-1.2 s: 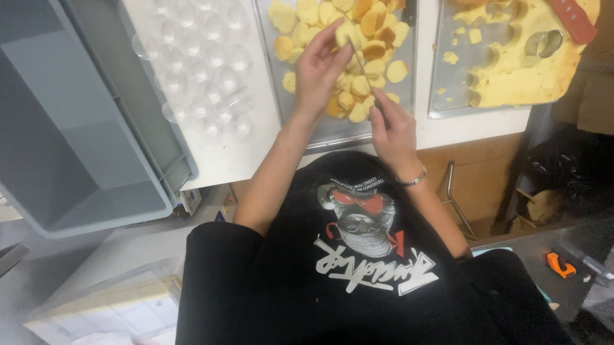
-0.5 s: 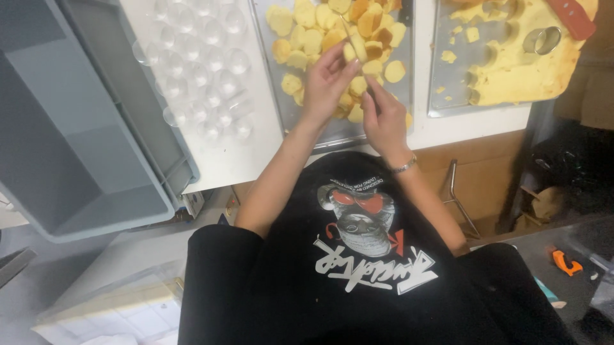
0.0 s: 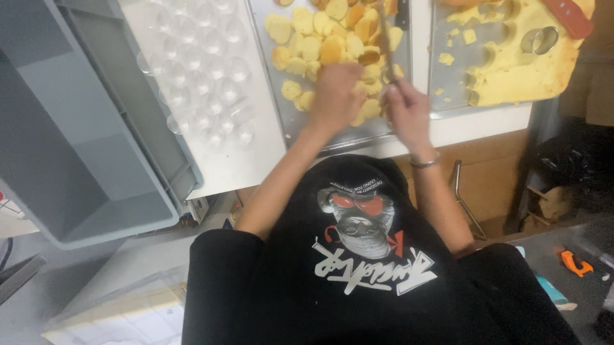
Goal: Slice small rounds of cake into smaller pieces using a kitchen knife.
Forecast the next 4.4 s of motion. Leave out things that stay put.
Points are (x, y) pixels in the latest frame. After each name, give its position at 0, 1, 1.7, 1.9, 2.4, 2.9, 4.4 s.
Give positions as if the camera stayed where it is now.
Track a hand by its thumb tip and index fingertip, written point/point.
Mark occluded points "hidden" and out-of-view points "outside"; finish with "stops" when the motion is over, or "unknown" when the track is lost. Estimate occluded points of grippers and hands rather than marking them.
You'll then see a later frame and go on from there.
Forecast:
kitchen knife: (388, 54) (358, 82) stops
left hand: (364, 93)/(361, 70) (342, 67)/(332, 36) (337, 66)/(329, 34) (337, 64)/(328, 35) (339, 63)/(332, 36) (343, 66)/(338, 40) (343, 65)/(339, 43)
right hand: (390, 88)/(384, 82) (366, 113)/(367, 91) (365, 112)/(365, 91) (365, 112)/(365, 92) (363, 107)/(363, 87) (363, 103)/(364, 83) (361, 103)/(360, 83)

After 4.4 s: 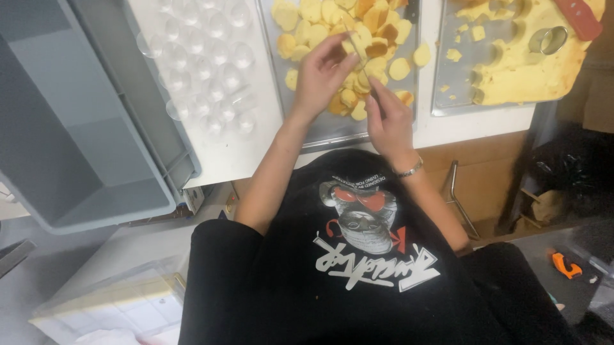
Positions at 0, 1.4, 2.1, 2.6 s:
kitchen knife: (366, 72) (342, 102) (386, 138) (356, 134)
small yellow cake round: (351, 47) (317, 84) (307, 104) (301, 117)
left hand: (354, 57)/(352, 34) (329, 89)/(327, 72) (337, 109)/(332, 94) (303, 121)/(300, 112)
right hand: (370, 98)/(371, 77) (349, 119)/(349, 102) (400, 151)/(397, 135) (380, 142)/(366, 130)

